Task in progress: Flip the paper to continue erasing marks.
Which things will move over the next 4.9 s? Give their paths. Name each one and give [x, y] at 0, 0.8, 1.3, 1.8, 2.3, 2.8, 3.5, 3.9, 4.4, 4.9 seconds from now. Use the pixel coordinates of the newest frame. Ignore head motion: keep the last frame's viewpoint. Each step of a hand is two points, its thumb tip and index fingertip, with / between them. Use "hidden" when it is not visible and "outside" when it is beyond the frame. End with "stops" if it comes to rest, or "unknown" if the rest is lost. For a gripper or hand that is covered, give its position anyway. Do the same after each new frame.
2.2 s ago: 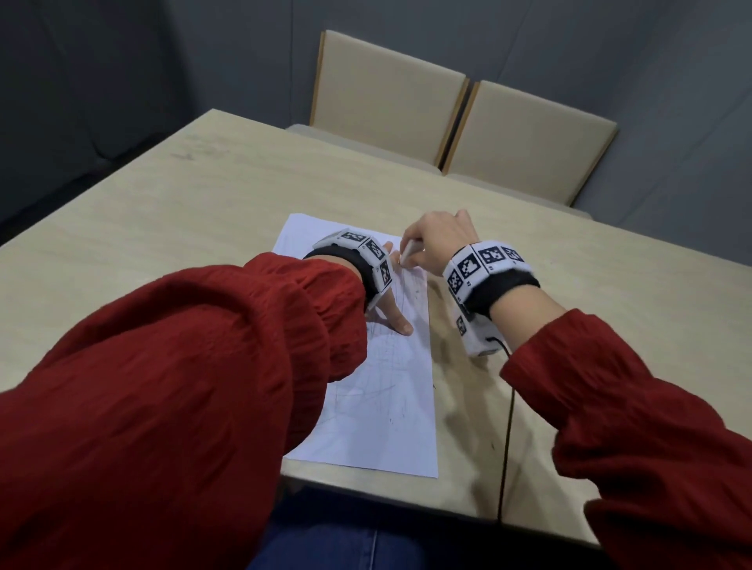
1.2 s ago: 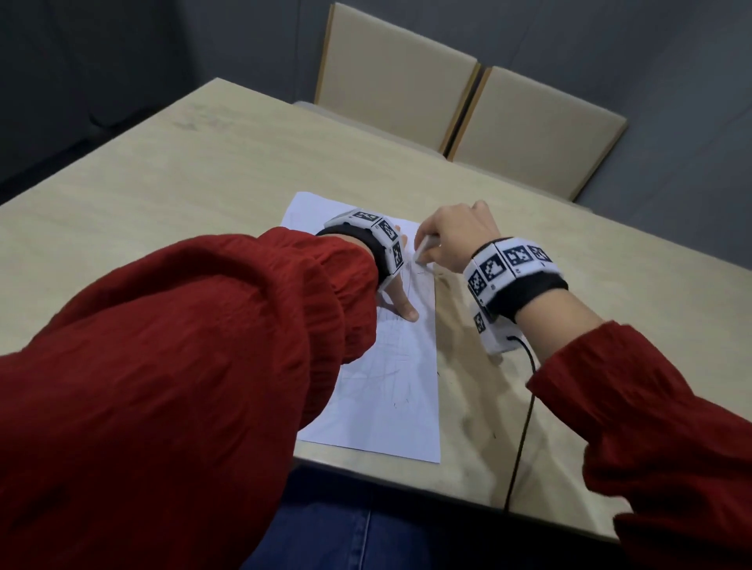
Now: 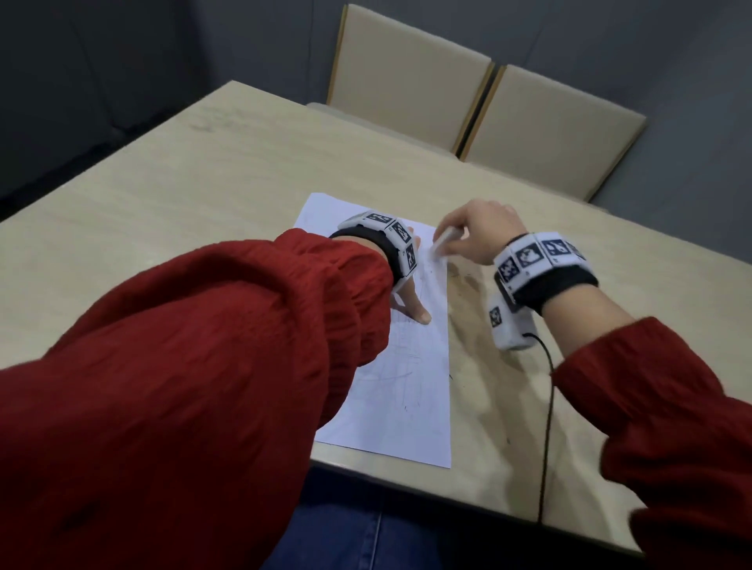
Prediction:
white paper sheet with pencil scribbles: [397, 336] [397, 336] [397, 336] [397, 336] [397, 336] [397, 336] [389, 340] [410, 351] [412, 350] [397, 352]
white eraser: [445, 241] [449, 272] [443, 288] [445, 287] [454, 297] [460, 331] [494, 350] [504, 342] stops
left hand: [433, 328]/[407, 258] [430, 328]/[409, 245] [430, 327]/[407, 250] [426, 325]/[408, 247] [430, 328]/[407, 253] [424, 322]/[412, 234] [423, 318]/[418, 256] [430, 330]/[474, 302] [435, 331]/[468, 302] [429, 369]/[477, 328]
right hand: [436, 248]/[434, 240] [445, 275]/[439, 268] [435, 294]/[431, 288] [433, 296]/[432, 288] [442, 302]/[442, 294] [450, 338]/[445, 331] [488, 359]/[485, 356] [492, 358]/[493, 350] stops

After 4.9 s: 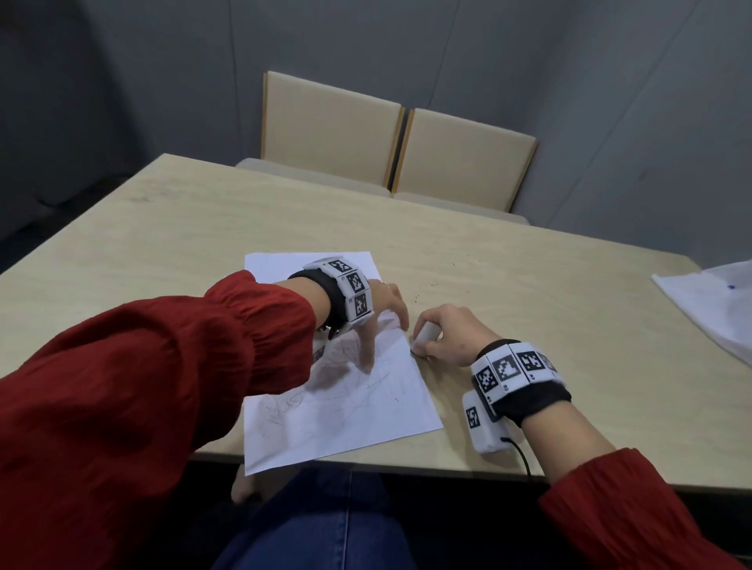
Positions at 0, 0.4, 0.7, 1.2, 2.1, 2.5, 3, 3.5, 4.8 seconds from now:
white paper sheet with pencil scribbles: [333, 358] [335, 376] [334, 386] [338, 377] [405, 264] [415, 269] [395, 334] [390, 339] [390, 339]
white eraser: [425, 336] [421, 363] [422, 364] [439, 318] [474, 223] [435, 268] [423, 321] hidden [371, 260]
left hand: [364, 369]/[402, 329] [374, 390]/[398, 327] [378, 388]/[390, 323] [374, 384]/[404, 299] [382, 204]/[375, 204] [365, 238]/[373, 224] [343, 307]/[353, 269] [362, 294]/[359, 253] [367, 326]/[351, 291]
right hand: [416, 350]/[416, 344] [404, 379]/[414, 365] [407, 385]/[415, 375] [418, 382]/[424, 369] [465, 227]/[476, 222] [423, 272]/[433, 269] [416, 335]/[419, 324] [401, 289]/[398, 285] [368, 270]/[368, 258]

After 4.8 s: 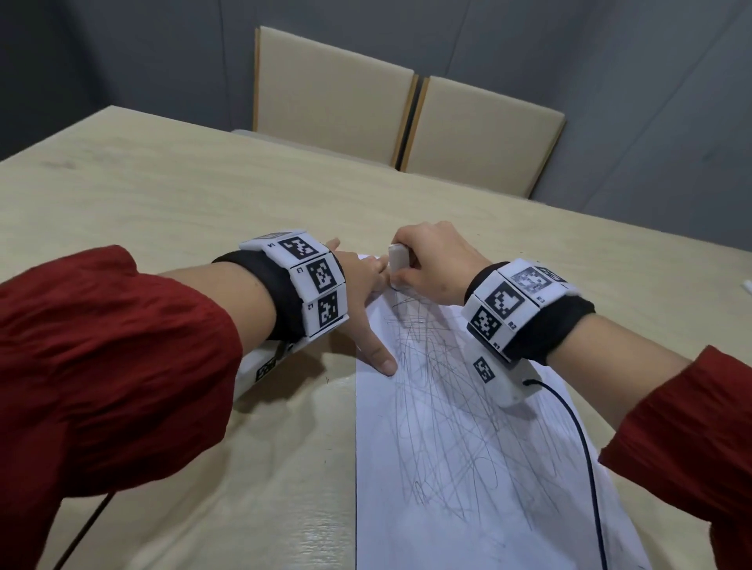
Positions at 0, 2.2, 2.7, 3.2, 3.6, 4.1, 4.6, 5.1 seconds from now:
white eraser: [398, 261] [399, 255] [404, 275] [401, 283] [430, 283] [423, 291] [417, 298] [424, 293]
left hand: [400, 370]/[368, 304] [387, 321]/[380, 255] [378, 304]/[366, 257] [405, 302]/[377, 255] [394, 358]/[382, 256] [408, 353]/[364, 307] [411, 375]/[384, 301] [417, 386]/[376, 308]
right hand: [394, 274]/[393, 257] [397, 264]/[404, 260] [399, 285]/[409, 283] [396, 296]/[404, 290] [421, 298]/[429, 293] [436, 275]/[447, 279] [413, 296]/[425, 309] [426, 291]/[436, 308]

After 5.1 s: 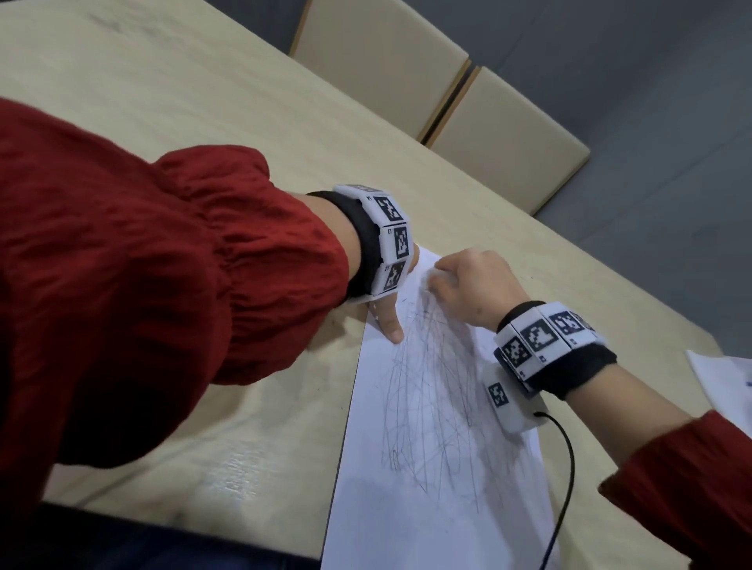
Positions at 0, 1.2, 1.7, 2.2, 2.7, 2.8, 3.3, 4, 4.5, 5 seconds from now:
left hand: [413, 350]/[384, 273] [410, 335]/[384, 271] unknown
right hand: [435, 273]/[438, 290] [428, 272]/[427, 281] [428, 262]/[427, 270] [416, 270]/[415, 277] [427, 267]/[425, 273] [422, 278]/[422, 286] [447, 275]/[458, 299] [431, 281]/[444, 302] [465, 270]/[469, 283] [434, 270]/[447, 287]

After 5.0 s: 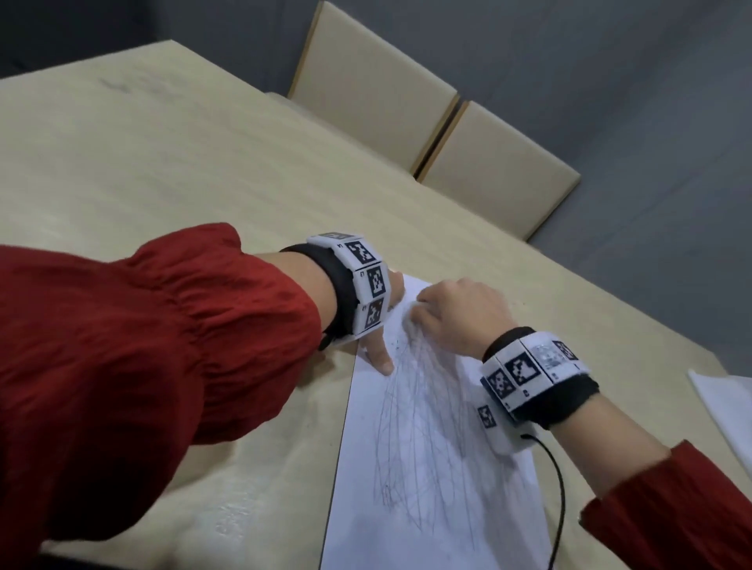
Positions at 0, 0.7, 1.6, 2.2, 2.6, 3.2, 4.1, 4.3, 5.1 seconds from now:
white paper sheet with pencil scribbles: [432, 425] [432, 425] [432, 425] [480, 434] [501, 436] [511, 424] [482, 386] stops
white eraser: hidden hidden [473, 298] [451, 314] [452, 324] [440, 308] [439, 320] [428, 320] [417, 329]
left hand: [393, 383]/[383, 299] [395, 380]/[381, 295] [411, 311]/[415, 255] [410, 282]/[424, 294] [419, 343]/[414, 338] [410, 404]/[376, 392] [390, 407]/[408, 303] [402, 403]/[399, 311] [400, 407]/[394, 326]
right hand: [424, 300]/[437, 317] [462, 296]/[468, 308] [464, 299]/[466, 305] [447, 318]/[449, 323] [442, 336]/[438, 331] [443, 316]/[435, 316] [429, 330]/[426, 321] [425, 328]/[417, 323] [412, 338]/[407, 333]

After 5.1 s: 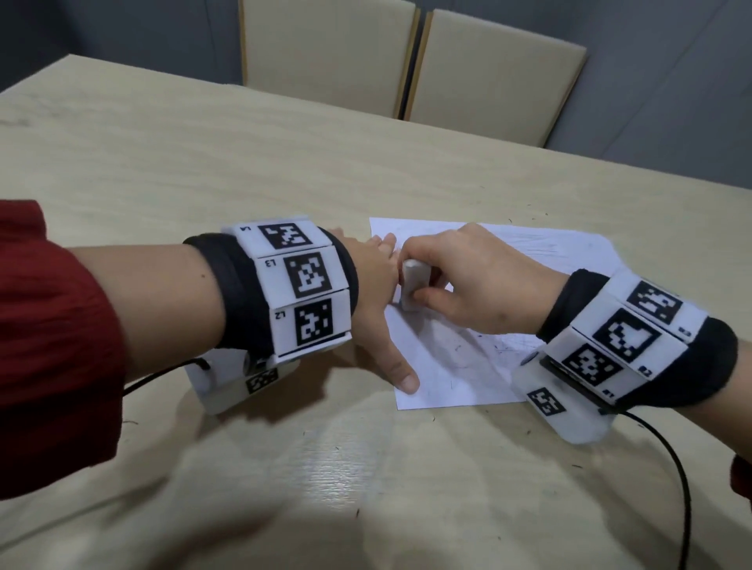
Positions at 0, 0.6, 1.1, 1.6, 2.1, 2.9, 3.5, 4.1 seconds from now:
white eraser: [414, 282] [421, 302] [417, 269] [423, 307] [437, 281] [438, 304] [430, 332] [430, 312]
left hand: [416, 378]/[393, 286] [416, 386]/[398, 257] [414, 381]/[407, 261] [411, 386]/[391, 264] [408, 384]/[393, 249] [420, 390]/[388, 260] [409, 375]/[397, 253] [406, 336]/[394, 237]
right hand: [413, 294]/[403, 290] [420, 315]/[418, 316] [414, 290]/[417, 283] [428, 320]/[429, 319] [438, 293]/[438, 294] [443, 319]/[441, 317] [434, 343]/[427, 344] [432, 328]/[425, 322]

